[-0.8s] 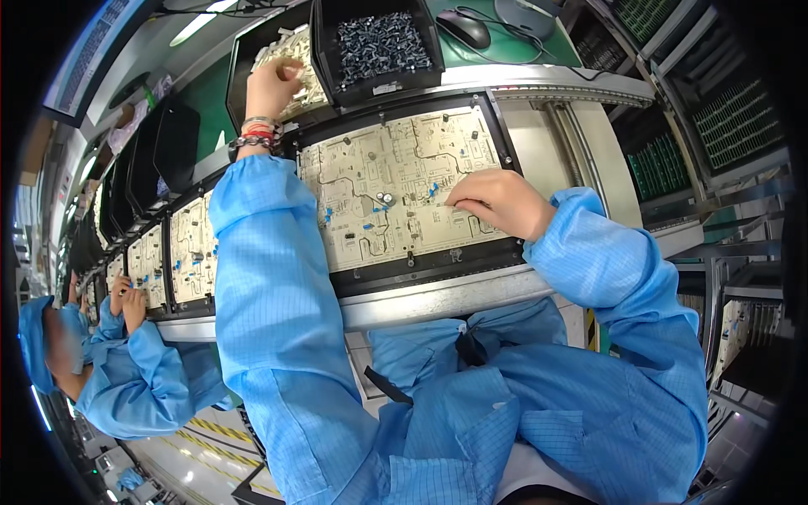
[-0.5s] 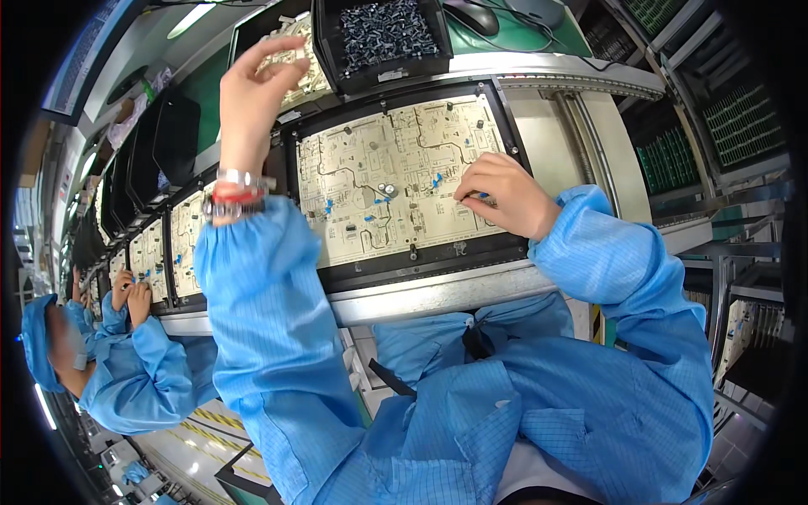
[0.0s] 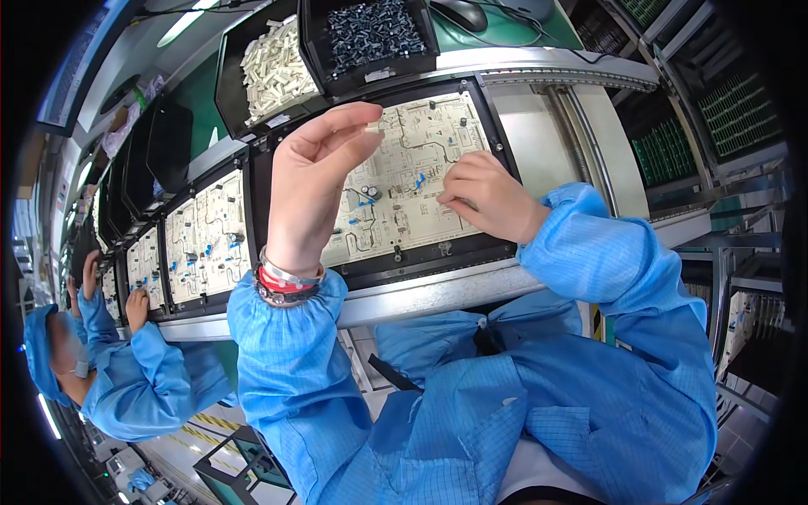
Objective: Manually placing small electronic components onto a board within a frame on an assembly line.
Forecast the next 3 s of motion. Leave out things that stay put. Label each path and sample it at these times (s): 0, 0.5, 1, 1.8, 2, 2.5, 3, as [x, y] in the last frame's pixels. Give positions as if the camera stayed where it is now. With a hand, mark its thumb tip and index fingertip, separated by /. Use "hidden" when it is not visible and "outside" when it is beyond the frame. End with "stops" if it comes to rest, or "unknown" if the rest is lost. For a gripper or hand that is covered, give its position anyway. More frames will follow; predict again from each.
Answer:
empty black board carrier frame: hidden hidden hidden [296, 494] [296, 494] [323, 451] [362, 369]
left hand: [372, 140]/[373, 109] [466, 155]/[472, 130] [461, 163]/[468, 131] [406, 205]/[433, 157] [236, 392]/[215, 375] [346, 494]/[347, 498] [294, 457]/[277, 450]
right hand: [450, 207]/[448, 201] [553, 144]/[533, 131] [579, 147]/[563, 134] [477, 247]/[433, 231] [294, 380]/[280, 371] [302, 409]/[304, 399] [447, 363]/[424, 341]

